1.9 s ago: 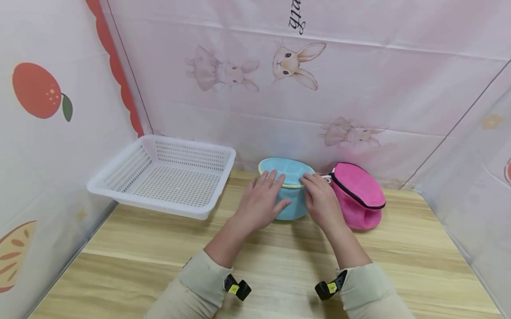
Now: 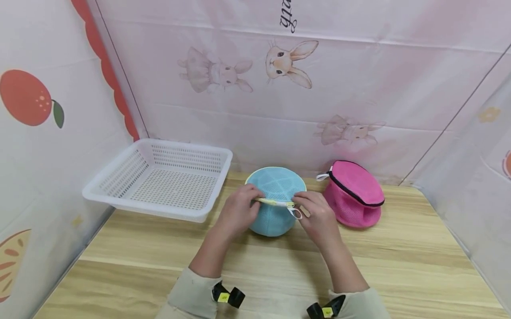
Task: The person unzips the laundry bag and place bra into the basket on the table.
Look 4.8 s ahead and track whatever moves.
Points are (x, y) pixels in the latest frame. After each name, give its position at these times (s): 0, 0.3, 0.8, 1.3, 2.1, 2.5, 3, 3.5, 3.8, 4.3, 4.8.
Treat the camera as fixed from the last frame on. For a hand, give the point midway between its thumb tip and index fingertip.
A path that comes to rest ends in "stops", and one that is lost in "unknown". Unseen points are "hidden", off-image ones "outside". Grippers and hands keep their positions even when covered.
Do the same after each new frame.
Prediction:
left hand: (258, 200) (263, 201) (275, 203) (274, 205) (274, 204) (276, 205) (274, 206) stops
right hand: (290, 203) (288, 203) (284, 204) (280, 205) (276, 203) (276, 202) (273, 203) (275, 204) (277, 204) (281, 204) (283, 203)

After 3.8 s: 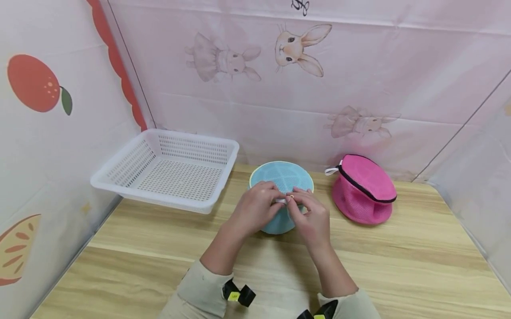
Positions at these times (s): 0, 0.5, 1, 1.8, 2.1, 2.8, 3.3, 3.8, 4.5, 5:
left hand: (281, 202) (282, 203) (279, 201) (268, 195) (266, 190) (284, 199) (282, 200) (281, 201) (276, 199) (272, 196)

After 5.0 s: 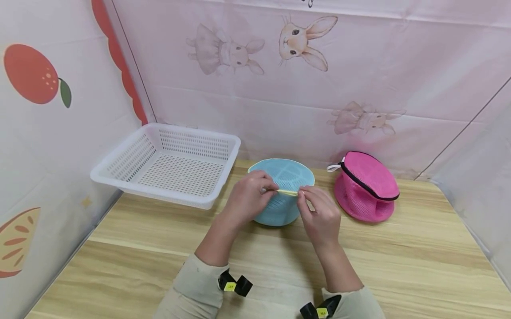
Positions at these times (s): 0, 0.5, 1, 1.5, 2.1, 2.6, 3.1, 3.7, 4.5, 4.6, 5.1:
left hand: (274, 192) (278, 193) (288, 195) (287, 196) (285, 196) (283, 200) (277, 195) (271, 191) (285, 200) stops
right hand: (296, 192) (296, 192) (288, 193) (285, 194) (284, 194) (286, 196) (293, 194) (295, 193) (288, 196) stops

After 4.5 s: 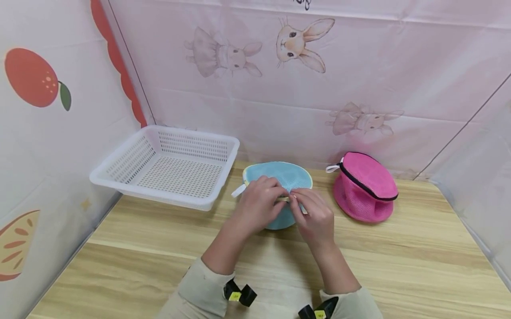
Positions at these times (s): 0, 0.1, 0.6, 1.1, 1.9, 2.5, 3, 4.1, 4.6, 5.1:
left hand: (284, 200) (283, 199) (281, 199) (277, 195) (274, 194) (285, 199) stops

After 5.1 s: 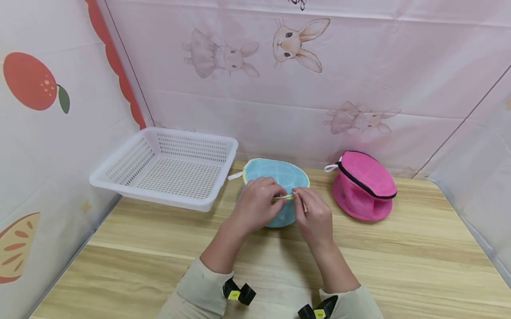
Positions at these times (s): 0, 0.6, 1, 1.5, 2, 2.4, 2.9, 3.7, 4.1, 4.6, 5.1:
left hand: (281, 198) (284, 199) (285, 196) (282, 194) (277, 196) (270, 192) (267, 189) (279, 194) (280, 193) (280, 194) (278, 197)
right hand: (289, 192) (283, 193) (286, 191) (287, 188) (285, 188) (286, 189) (286, 191) (280, 193) stops

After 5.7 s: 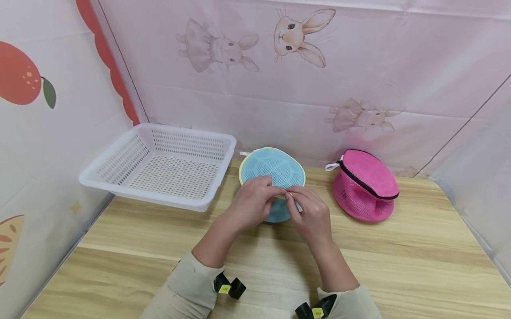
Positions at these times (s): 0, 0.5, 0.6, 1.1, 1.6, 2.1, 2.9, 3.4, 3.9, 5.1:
left hand: (276, 195) (276, 196) (276, 196) (272, 194) (262, 189) (257, 189) (261, 190) (276, 198) (276, 197) (273, 195)

